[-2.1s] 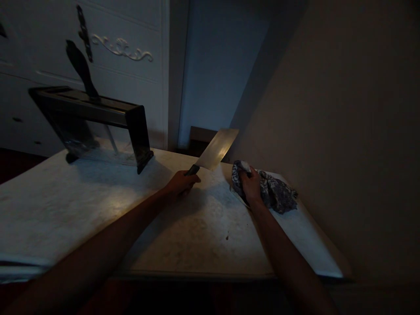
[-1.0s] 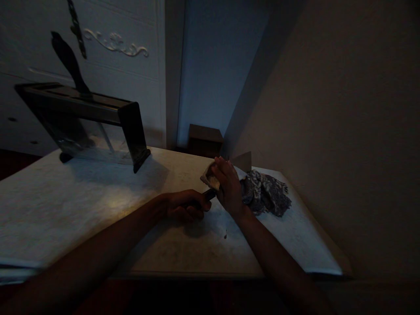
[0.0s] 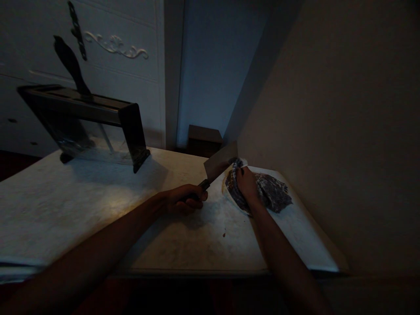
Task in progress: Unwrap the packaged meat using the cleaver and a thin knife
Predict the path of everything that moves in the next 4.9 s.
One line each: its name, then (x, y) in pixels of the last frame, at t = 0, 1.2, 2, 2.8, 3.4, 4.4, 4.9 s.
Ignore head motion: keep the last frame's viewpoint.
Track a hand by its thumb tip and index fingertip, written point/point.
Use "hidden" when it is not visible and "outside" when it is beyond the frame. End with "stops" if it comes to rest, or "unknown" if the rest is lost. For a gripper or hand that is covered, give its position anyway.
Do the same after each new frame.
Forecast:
black-handled cleaver: (215, 168) (202, 150) (227, 162) (237, 162) (212, 150) (227, 159) (226, 158)
dark patterned cloth: (260, 189) (246, 191) (248, 193) stops
left hand: (204, 199)/(201, 197) (197, 171)/(192, 175) (204, 186)/(203, 185) (210, 185)/(206, 182) (198, 173)/(192, 170) (201, 180)/(202, 175) (200, 179)/(201, 175)
right hand: (237, 168)/(234, 170) (230, 165)/(230, 164) (212, 186)/(205, 178) (210, 182)/(207, 182) (213, 180)/(218, 186) (216, 179)/(212, 173) (208, 184)/(207, 169)

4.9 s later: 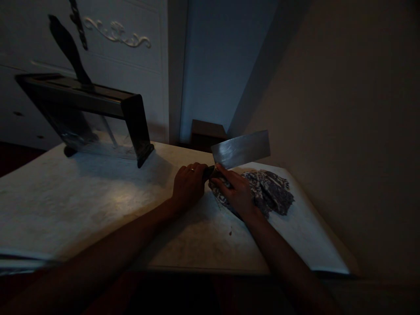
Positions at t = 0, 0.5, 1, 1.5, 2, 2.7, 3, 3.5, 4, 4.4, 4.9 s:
black-handled cleaver: (233, 154) (229, 153) (223, 139) (221, 135) (226, 140) (220, 137) (219, 136) (229, 142) (241, 145) (244, 145) (241, 149)
dark patterned cloth: (257, 192) (256, 192) (251, 192) (253, 191) (254, 191) (250, 192) (249, 190) (250, 191) (248, 191) (248, 190) (251, 191)
left hand: (205, 175)/(206, 171) (205, 175)/(203, 168) (209, 172)/(205, 166) (212, 174)/(210, 165) (219, 180)/(216, 169) (214, 176)/(212, 164) (213, 176)/(211, 164) (214, 180)/(216, 167) (220, 189)/(226, 169) (225, 197)/(226, 167) (213, 180)/(216, 169)
right hand: (214, 181)/(214, 165) (217, 180)/(212, 173) (223, 173)/(223, 165) (230, 167)/(229, 170) (236, 164)/(235, 168) (231, 168)/(227, 167) (225, 173)/(225, 168) (218, 174)/(219, 174) (222, 174)/(217, 174) (226, 165)/(222, 165) (233, 162)/(230, 173)

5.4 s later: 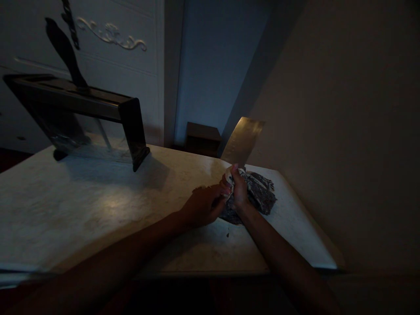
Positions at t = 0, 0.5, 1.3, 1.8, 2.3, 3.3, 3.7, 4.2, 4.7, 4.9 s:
black-handled cleaver: (242, 151) (248, 149) (242, 158) (238, 158) (241, 155) (240, 149) (243, 153) (245, 160) (242, 161) (241, 164)
left hand: (223, 201)/(226, 196) (226, 211)/(218, 214) (218, 195)/(215, 197) (217, 191)/(213, 193) (211, 177)/(206, 178) (215, 196)/(211, 182) (213, 194)/(212, 178) (212, 192)/(210, 183) (213, 188)/(210, 184) (212, 186)/(207, 184)

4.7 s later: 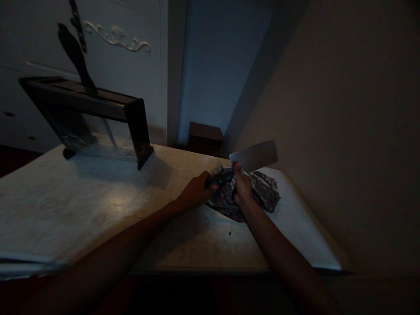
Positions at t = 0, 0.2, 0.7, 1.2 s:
black-handled cleaver: (245, 160) (243, 163) (238, 164) (228, 158)
dark patterned cloth: (245, 193) (246, 194) (249, 194) (255, 192)
left hand: (216, 187)/(212, 183) (214, 184)/(210, 183) (209, 168)/(204, 169) (196, 155)/(189, 160)
right hand: (236, 162)/(230, 167) (242, 160)/(234, 166) (251, 160)/(243, 165) (258, 159)/(249, 165)

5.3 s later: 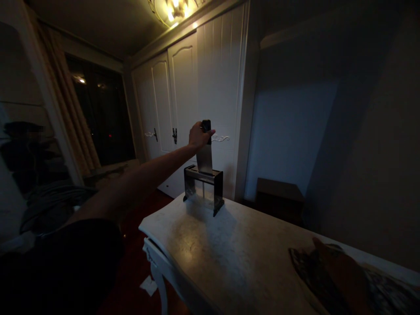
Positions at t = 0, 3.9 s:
black-handled cleaver: (205, 153) (211, 178)
left hand: (215, 132)/(208, 127) (205, 165)/(202, 162)

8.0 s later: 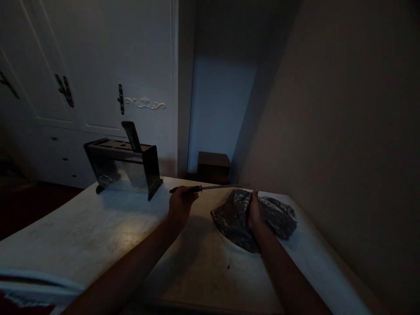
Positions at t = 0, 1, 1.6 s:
dark patterned cloth: (251, 219) (243, 219) (245, 220)
thin black-handled honing steel: (207, 187) (222, 196) (224, 207)
left hand: (189, 188)/(187, 189) (212, 202)/(206, 199) (218, 213)/(215, 211)
right hand: (254, 188)/(239, 193) (237, 204)/(237, 199) (244, 192)/(240, 190)

